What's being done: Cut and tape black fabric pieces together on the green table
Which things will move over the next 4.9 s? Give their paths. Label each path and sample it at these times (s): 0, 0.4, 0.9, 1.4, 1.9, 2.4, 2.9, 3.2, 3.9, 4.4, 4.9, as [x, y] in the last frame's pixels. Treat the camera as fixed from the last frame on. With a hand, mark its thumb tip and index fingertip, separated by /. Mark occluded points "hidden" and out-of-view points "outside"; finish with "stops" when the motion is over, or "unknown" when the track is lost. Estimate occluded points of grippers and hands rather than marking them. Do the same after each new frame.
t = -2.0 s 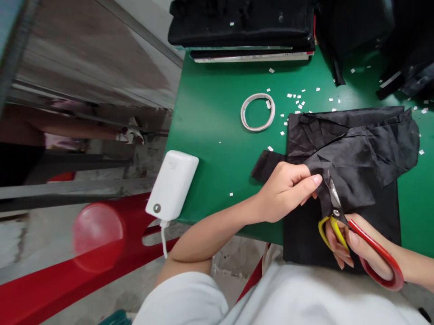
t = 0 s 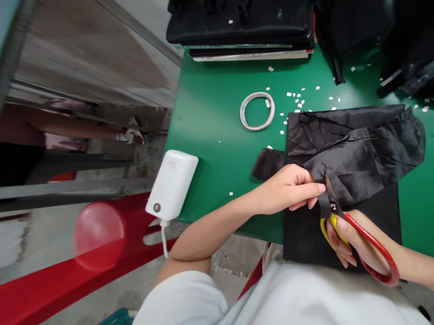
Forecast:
left hand: [335, 192]/[310, 213] [334, 192]/[309, 211] [324, 179]/[311, 198] [321, 173]/[309, 193] [321, 170]/[309, 191] [321, 171]/[308, 191] [324, 173]/[309, 193] [327, 174]/[311, 194] [331, 188]/[319, 209] [332, 189]/[317, 208] [328, 188]/[315, 207]
right hand: [334, 221]/[335, 252] [332, 221]/[342, 253] [331, 220]/[341, 254] [332, 220]/[342, 253] [332, 220]/[344, 253] [331, 219]/[343, 252] [338, 226]/[337, 252] [345, 232]/[334, 252] [340, 230]/[337, 253] [333, 218]/[332, 250] [331, 219]/[344, 255]

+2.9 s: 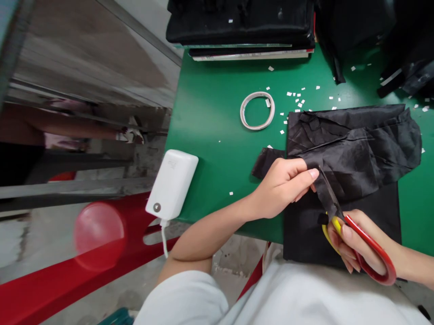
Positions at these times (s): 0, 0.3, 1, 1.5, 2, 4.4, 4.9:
left hand: [324, 172]/[309, 193] [327, 173]/[311, 193] [331, 188]/[319, 208] [332, 189]/[317, 207] [328, 187]/[315, 206] stops
right hand: [338, 225]/[337, 251] [345, 231]/[334, 251] [340, 229]/[337, 252] [333, 218]/[332, 249] [331, 218]/[344, 254] [339, 227]/[335, 251] [336, 224]/[335, 251]

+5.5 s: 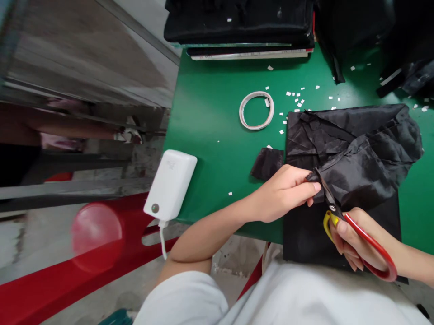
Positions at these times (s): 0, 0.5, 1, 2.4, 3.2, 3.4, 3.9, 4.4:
scissors with red and yellow handles: [342, 218] [342, 219] [342, 216] [343, 218] [350, 218] [351, 219] [346, 226] [342, 241]
crinkled shiny black fabric piece: [368, 160] [368, 160] [369, 159] [369, 158] [381, 160] [381, 160] [375, 163] [366, 162]
left hand: [323, 186]/[310, 205] [328, 187]/[310, 206] [322, 173]/[303, 193] [325, 178]/[310, 196] [312, 141]/[308, 144] [311, 144]/[306, 129] [327, 186]/[348, 173] [318, 152]/[327, 157]
right hand: [334, 222]/[340, 255] [332, 223]/[339, 255] [334, 220]/[339, 255] [334, 223]/[334, 256] [341, 226]/[334, 253] [342, 228]/[334, 254] [338, 238]/[337, 259] [331, 273]/[341, 267]

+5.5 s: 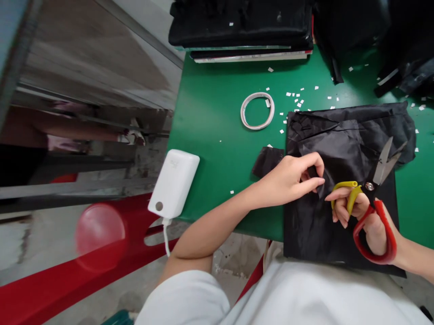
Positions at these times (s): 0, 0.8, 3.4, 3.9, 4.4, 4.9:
scissors with red and yellow handles: [369, 193] [367, 185] hidden [346, 211] stops
crinkled shiny black fabric piece: [356, 149] [355, 143] [354, 137] stops
left hand: [325, 182]/[319, 180] [338, 170]/[321, 173] [339, 171]/[316, 183] [337, 172]/[316, 183] [336, 169]/[314, 184] [333, 173]/[313, 189]
right hand: [368, 220]/[328, 203] [373, 197]/[325, 195] unknown

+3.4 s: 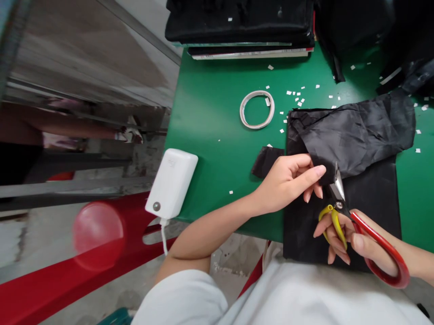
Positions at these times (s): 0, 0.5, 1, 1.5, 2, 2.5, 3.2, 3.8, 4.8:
left hand: [341, 173]/[317, 184] [339, 174]/[317, 184] [338, 171]/[314, 186] [335, 175]/[314, 191] [339, 179]/[317, 192] [336, 179]/[314, 192] [329, 177]/[313, 191] [329, 176]/[313, 190] [336, 175]/[312, 190]

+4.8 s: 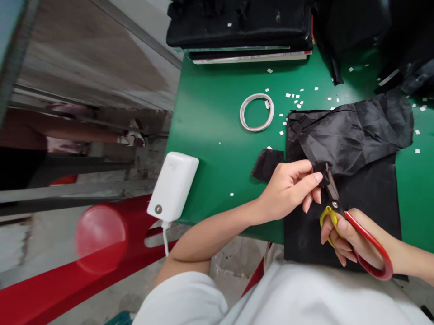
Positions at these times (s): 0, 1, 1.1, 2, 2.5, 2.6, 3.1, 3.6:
left hand: [335, 176]/[312, 191] [335, 177]/[314, 189] [335, 177]/[316, 189] [332, 171]/[310, 194] [328, 179]/[312, 204] [328, 181]/[313, 206] [329, 186]/[317, 211] [328, 185]/[314, 211]

